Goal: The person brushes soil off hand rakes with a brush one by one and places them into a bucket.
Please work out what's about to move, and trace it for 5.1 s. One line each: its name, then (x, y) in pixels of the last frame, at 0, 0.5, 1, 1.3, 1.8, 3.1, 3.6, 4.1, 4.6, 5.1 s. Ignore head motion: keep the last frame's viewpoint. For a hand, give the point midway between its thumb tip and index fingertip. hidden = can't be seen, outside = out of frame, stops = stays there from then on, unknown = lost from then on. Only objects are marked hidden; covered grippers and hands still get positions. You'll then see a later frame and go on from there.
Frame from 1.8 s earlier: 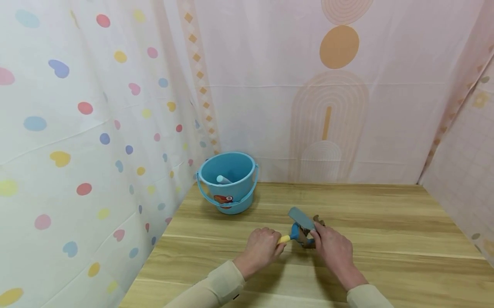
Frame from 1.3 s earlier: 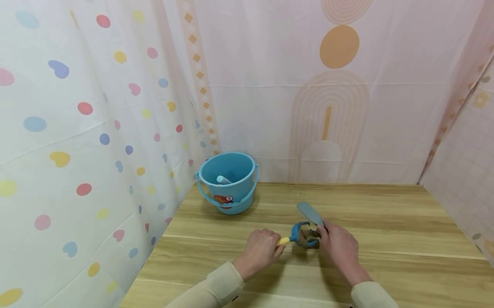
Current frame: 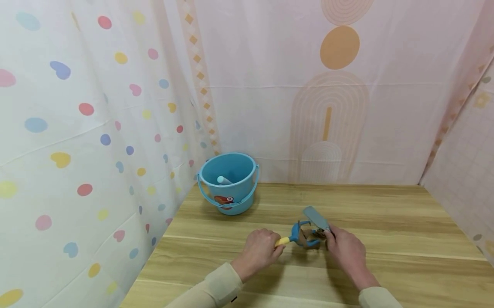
gray-blue cleaning brush: (319, 221) (311, 224) (315, 223) (319, 222) (313, 224) (314, 220) (307, 227) (312, 219) (304, 229) (305, 225)
right hand: (313, 228) (308, 231) (312, 230) (316, 230) (312, 229) (309, 228) (303, 231) (307, 227) (302, 234) (303, 231)

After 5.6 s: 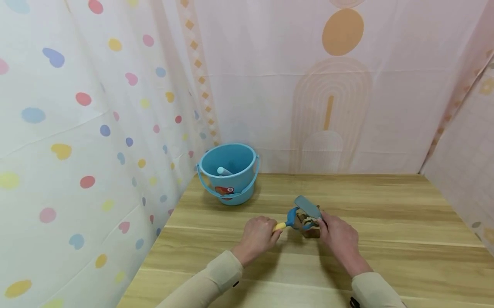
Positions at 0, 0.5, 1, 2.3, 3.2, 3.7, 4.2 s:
gray-blue cleaning brush: (310, 209) (304, 216) stops

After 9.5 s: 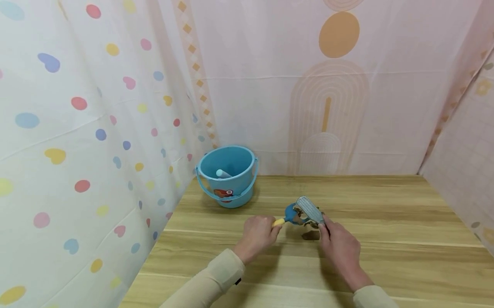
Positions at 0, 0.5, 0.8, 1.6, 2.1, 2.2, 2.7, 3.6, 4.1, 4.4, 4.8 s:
blue hand rake with yellow handle: (289, 216) (290, 219) (291, 220) (290, 220) (292, 223) (292, 223) (291, 224) (293, 226) (293, 223) (292, 222) (290, 216)
gray-blue cleaning brush: (312, 211) (308, 218) (309, 219) (306, 220) (310, 220) (310, 220) (305, 221) (310, 222) (315, 218) (314, 216) (310, 220)

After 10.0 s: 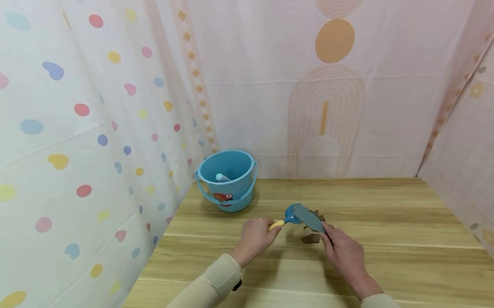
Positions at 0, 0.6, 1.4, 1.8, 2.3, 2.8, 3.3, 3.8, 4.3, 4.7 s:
blue hand rake with yellow handle: (289, 218) (287, 217) (287, 218) (288, 217) (291, 224) (292, 224) (292, 225) (296, 229) (297, 229) (293, 226)
gray-blue cleaning brush: (310, 220) (308, 221) (315, 218) (321, 214) (311, 221) (313, 220) (316, 215) (312, 220) (316, 220) (323, 217)
left hand: (266, 227) (265, 227) (266, 227) (265, 228) (268, 233) stops

